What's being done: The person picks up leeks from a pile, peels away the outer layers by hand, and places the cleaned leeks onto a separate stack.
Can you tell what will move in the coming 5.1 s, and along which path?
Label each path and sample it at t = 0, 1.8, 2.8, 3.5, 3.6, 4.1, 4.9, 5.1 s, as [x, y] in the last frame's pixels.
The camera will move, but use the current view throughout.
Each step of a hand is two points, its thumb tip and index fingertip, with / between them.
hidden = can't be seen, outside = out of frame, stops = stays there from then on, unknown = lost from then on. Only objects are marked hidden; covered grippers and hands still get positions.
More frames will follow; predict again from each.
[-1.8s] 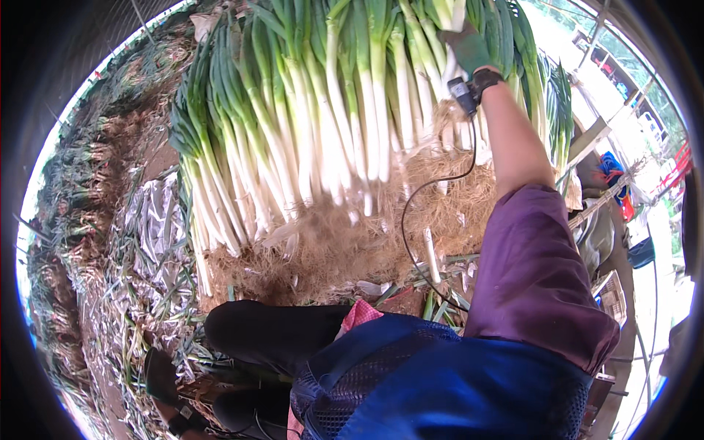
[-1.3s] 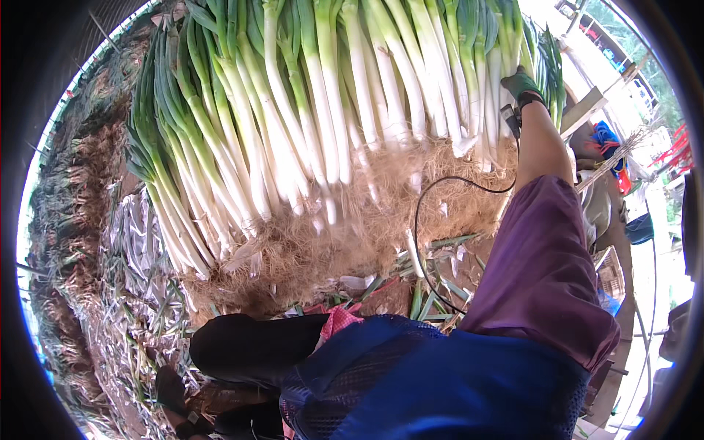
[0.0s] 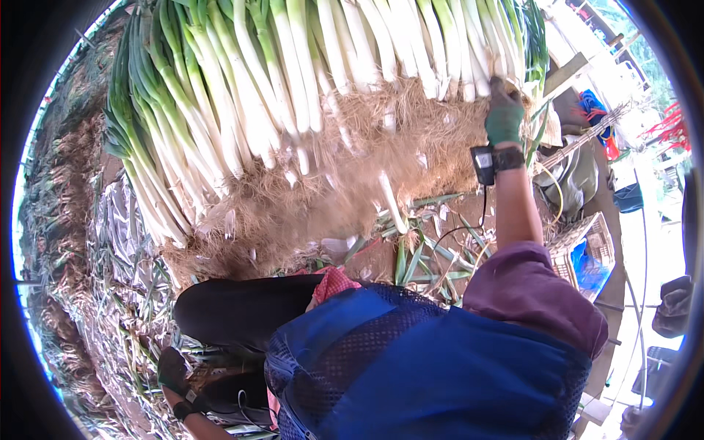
thin leek: hidden [547, 23] [537, 80] stops
left hand: [183, 365]/[177, 357] [199, 365]/[194, 358] [203, 360]/[198, 353] [209, 385]/[204, 379] [211, 389]/[206, 383] [207, 377]/[202, 371] [221, 393]/[216, 389] [219, 384]/[215, 380]
right hand: [480, 94]/[488, 82] [528, 29]/[528, 28] [430, 117]/[447, 98] [439, 97]/[457, 76] [439, 91]/[456, 82] [429, 91]/[446, 85] outside outside

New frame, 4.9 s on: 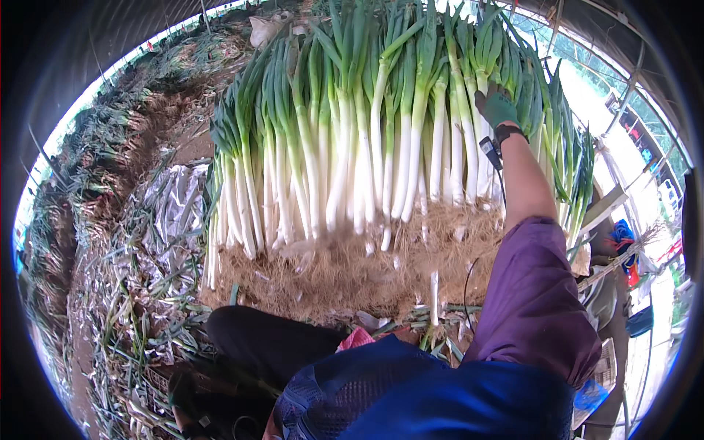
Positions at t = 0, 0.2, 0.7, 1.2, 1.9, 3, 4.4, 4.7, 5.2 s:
bunch of leeks: hidden hidden hidden [173, 430] [173, 438] [160, 412] [162, 396] [158, 391] [163, 410]
left hand: [197, 397]/[193, 391] [201, 388]/[197, 383] [219, 362]/[208, 349] outside [213, 437]/[212, 438] [178, 429]/[185, 420] [173, 422]/[178, 419] [187, 418]/[176, 415] [189, 432]/[179, 425]
right hand: [480, 91]/[494, 81] [483, 87]/[496, 77] [472, 72]/[476, 64] [399, 36]/[400, 25] [159, 386]/[156, 384] [159, 404]/[163, 406] [170, 403]/[164, 403] [170, 404]/[165, 399] [150, 382]/[152, 376]

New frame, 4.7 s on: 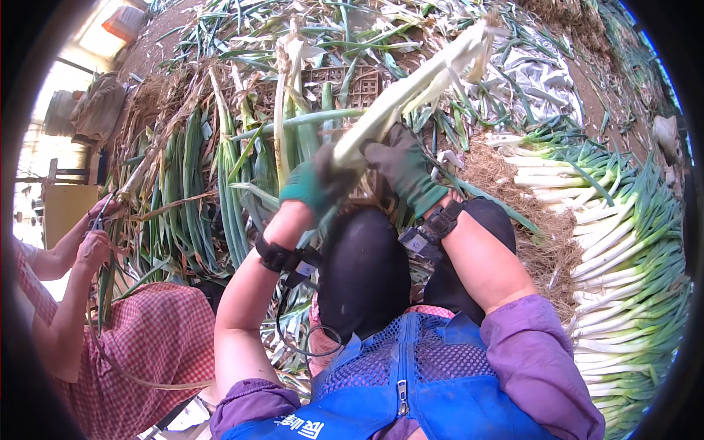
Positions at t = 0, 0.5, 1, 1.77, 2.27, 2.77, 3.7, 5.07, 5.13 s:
bunch of leeks: [380, 119] [348, 132] [490, 131] [469, 142] [426, 140] [417, 104] [410, 100] [368, 126] [361, 122]
leek with loose skin: [295, 104] [295, 104] [288, 112] [312, 124] [302, 116] [397, 108] [399, 91] [368, 125] [361, 122]
peeled outer leek layers: hidden hidden hidden hidden hidden hidden hidden [427, 133] [414, 151]
left hand: [352, 178]/[340, 148] [328, 186]/[327, 158] [297, 148]/[276, 134] [306, 155]/[309, 152] [311, 145]/[300, 139] [368, 154]/[375, 145] [361, 125]/[371, 123] [362, 202]/[363, 162] [359, 201]/[357, 163]
right hand: [365, 143]/[364, 127] [403, 113]/[406, 109] [531, 97]/[531, 89] [494, 102]/[488, 100] [437, 110]/[428, 113] [403, 123]/[400, 104] [383, 102]/[374, 102] [441, 94]/[437, 64] [423, 118]/[412, 82]

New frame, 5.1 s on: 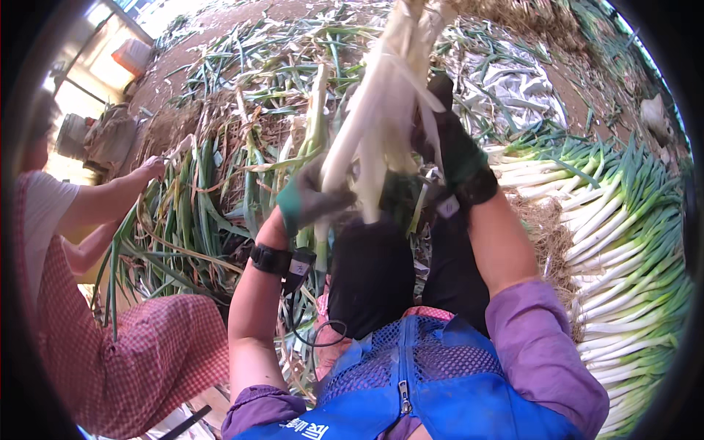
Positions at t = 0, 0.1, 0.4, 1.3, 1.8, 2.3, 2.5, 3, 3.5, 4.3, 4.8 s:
bunch of leeks: [350, 137] [344, 133] [341, 163] [259, 153] [281, 119] [407, 99] [461, 189] [588, 155] [645, 244] [618, 225] [536, 160]
leek with loose skin: [350, 137] [343, 134] [335, 165] [247, 158] [271, 125] [412, 104] [472, 201] [619, 172] [651, 241] [614, 219] hidden
peeled outer leek layers: [396, 137] [384, 150] [419, 162] [491, 141] [507, 33] hidden hidden hidden hidden hidden hidden
bunch of leeks: hidden hidden hidden hidden hidden hidden hidden hidden [372, 139] [372, 139] [323, 138]
left hand: [348, 200]/[348, 169] [346, 199]/[344, 169] [329, 220]/[322, 191] [262, 147]/[263, 141] [288, 90]/[282, 91] [401, 170]/[383, 133] [444, 211]/[438, 179] [537, 182]/[568, 138] [436, 173]/[441, 145] [342, 184]/[335, 166] [334, 180]/[318, 165]
right hand: [401, 103]/[399, 81] [384, 121]/[378, 97] [423, 92]/[418, 82] [492, 151]/[494, 146] outside [422, 134]/[392, 109] [493, 206]/[474, 170] [639, 243]/[644, 213] [653, 235]/[659, 247] [626, 231]/[633, 243] [458, 139]/[455, 130]

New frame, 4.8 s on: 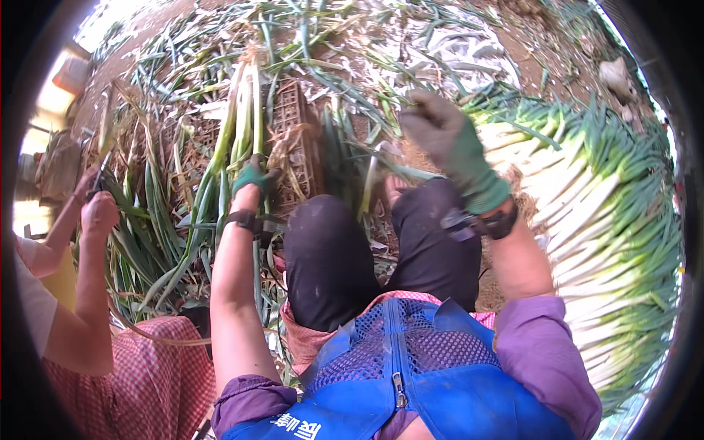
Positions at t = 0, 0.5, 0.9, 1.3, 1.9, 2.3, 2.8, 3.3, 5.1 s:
bunch of leeks: [255, 132] [257, 110] [258, 112] [308, 92] [303, 133] [314, 124] [337, 116] [332, 106] [275, 171]
leek with loose skin: [225, 137] [225, 137] [225, 137] [225, 137] [269, 134] [269, 142] [267, 128] [295, 116] [253, 143]
left hand: [278, 169]/[260, 155] [274, 137]/[253, 128] [274, 136]/[268, 133] [313, 166]/[303, 146] [265, 151]/[256, 140] [246, 137]/[248, 139] [268, 152]/[256, 143] [308, 153]/[303, 141] [266, 186]/[268, 165]
right hand: [407, 116]/[404, 105] [319, 150]/[321, 141] [313, 146]/[318, 141] [311, 128]/[305, 120] [314, 137]/[320, 144] [322, 133]/[332, 141] [331, 127]/[333, 135] [329, 119]/[325, 114] [382, 94]/[355, 84]

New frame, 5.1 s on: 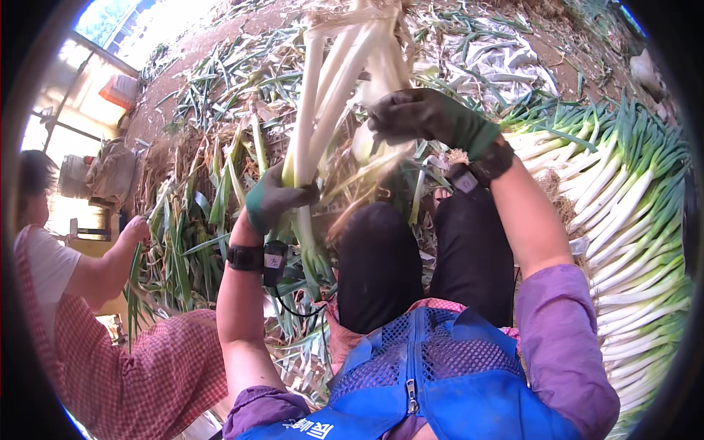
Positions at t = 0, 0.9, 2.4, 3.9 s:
bunch of leeks: [308, 148] [319, 165] [176, 220] [448, 128]
leek with loose skin: [301, 148] [295, 170] [171, 227] [469, 139]
peeled outer leek layers: [380, 126] [443, 112] [402, 17] hidden
left hand: [313, 187]/[316, 171] [308, 208]/[311, 183] [135, 180]/[143, 163] [436, 199]/[442, 159]
right hand: [408, 105]/[386, 98] [490, 21]/[491, 18] outside [462, 162]/[455, 150]

